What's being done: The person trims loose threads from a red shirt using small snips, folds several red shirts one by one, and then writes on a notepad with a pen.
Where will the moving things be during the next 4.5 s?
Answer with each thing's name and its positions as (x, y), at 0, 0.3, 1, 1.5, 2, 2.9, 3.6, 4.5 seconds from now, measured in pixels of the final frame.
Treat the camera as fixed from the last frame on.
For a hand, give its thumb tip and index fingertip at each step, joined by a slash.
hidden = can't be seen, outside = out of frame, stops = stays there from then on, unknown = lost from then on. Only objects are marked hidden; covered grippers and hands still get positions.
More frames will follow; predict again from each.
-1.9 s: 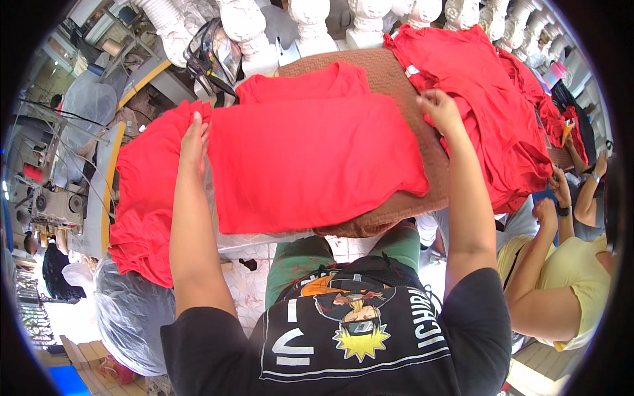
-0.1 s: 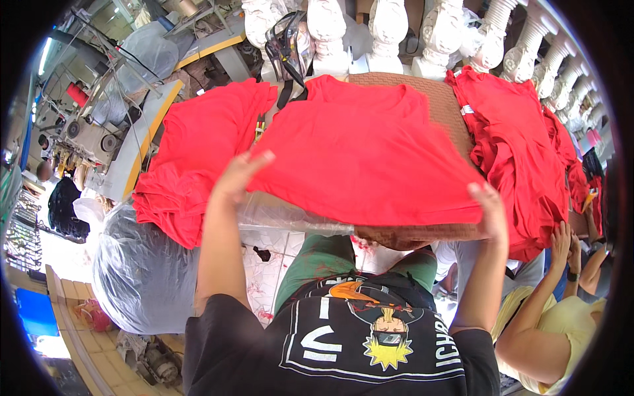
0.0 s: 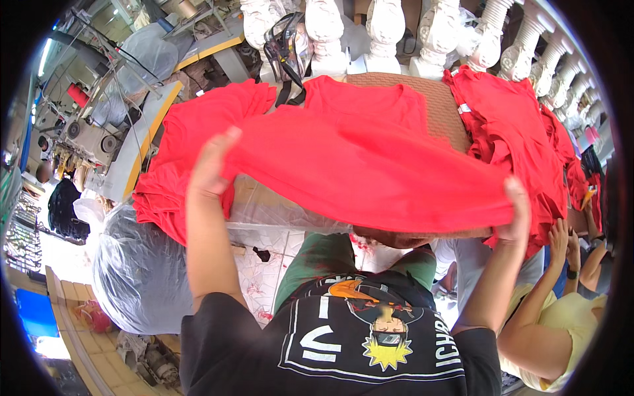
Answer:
red shirt: (367, 166) (364, 83) (421, 138) (383, 173) (403, 238) stops
red shirt: (188, 139) (188, 139) (188, 139) (188, 139) (200, 160) (311, 81) (390, 157) (395, 74)
left hand: (238, 127)/(248, 125) (117, 65)/(139, 40) (191, 111)/(201, 97) (285, 220)/(280, 219) (192, 202)/(180, 213) outside (333, 181)/(330, 177) unknown

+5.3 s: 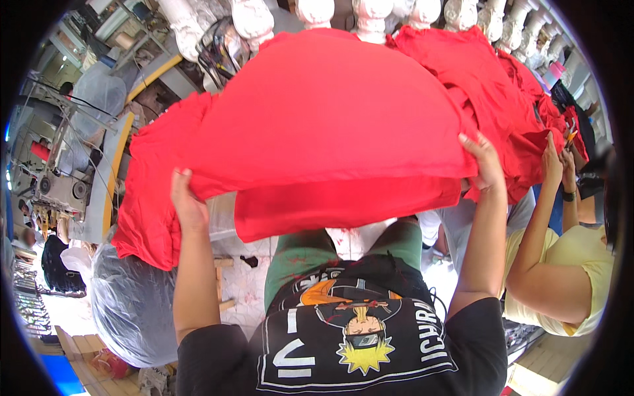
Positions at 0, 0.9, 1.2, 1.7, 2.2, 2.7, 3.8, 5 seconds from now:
red shirt: (327, 114) (323, 142) (323, 142) (323, 142) (323, 142) (323, 142) (323, 142) hidden
red shirt: (151, 188) (160, 187) (164, 184) (104, 130) (281, 123) (335, 143) outside (278, 165)
left hand: (185, 171)/(185, 159) (148, 239)/(139, 254) (151, 243)/(150, 260) unknown
right hand: (462, 136)/(457, 124) (392, 157)/(398, 134) (394, 158)/(400, 134) (383, 151)/(391, 125) (436, 81)/(438, 64) (443, 182)/(448, 197) unknown

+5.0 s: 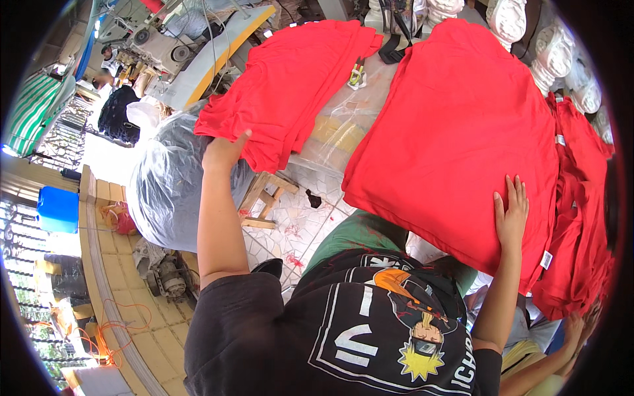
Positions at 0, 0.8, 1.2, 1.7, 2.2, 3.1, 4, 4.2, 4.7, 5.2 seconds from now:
red shirt: (287, 89) (281, 10) (580, 210) (488, 134) (495, 145) (534, 147) hidden (506, 74) (469, 158) (473, 157)
red shirt: hidden (340, 88) (340, 88) (340, 88) (340, 88) (340, 88) (340, 88) (340, 88) (340, 88) (291, 86)
left hand: (251, 137)/(235, 152) outside unknown
right hand: (499, 195)/(510, 178) (493, 170)/(508, 141) (575, 171)/(587, 156) (524, 219)/(533, 205) (582, 181)/(572, 171) unknown

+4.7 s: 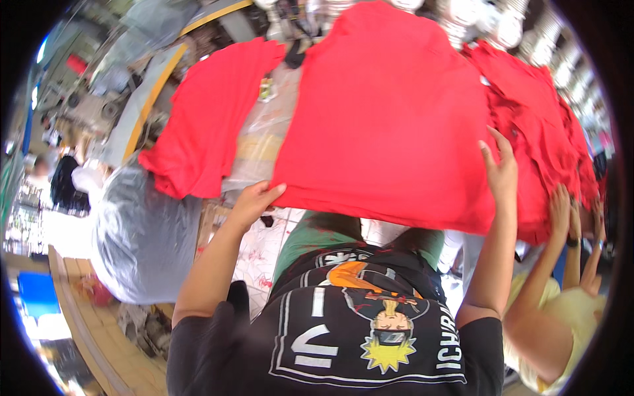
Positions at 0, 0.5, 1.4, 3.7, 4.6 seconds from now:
red shirt: (213, 114) (207, 113) (551, 122) outside (390, 135)
left hand: (282, 185)/(282, 191) (202, 176)/(202, 183) unknown
right hand: (480, 146)/(492, 128) (429, 153)/(439, 132) (516, 95)/(543, 80) unknown

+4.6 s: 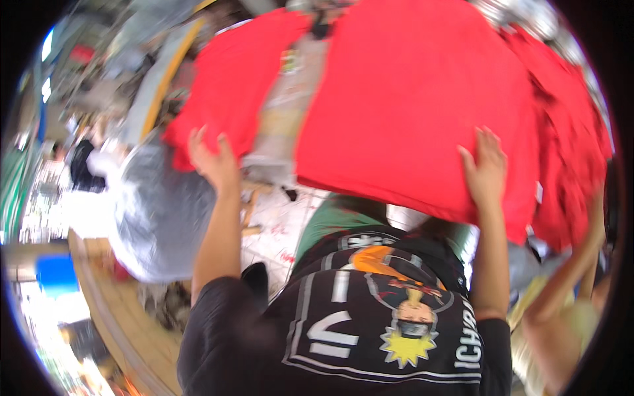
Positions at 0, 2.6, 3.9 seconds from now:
red shirt: (233, 84) (495, 50) (418, 113)

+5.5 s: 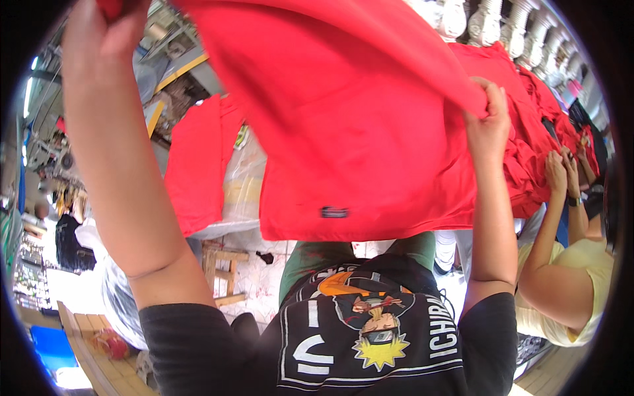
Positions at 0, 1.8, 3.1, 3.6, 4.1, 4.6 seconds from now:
red shirt: (347, 99) outside (349, 143) stops
red shirt: (200, 163) (200, 163) (197, 167) (154, 121) (452, 119) (373, 125)

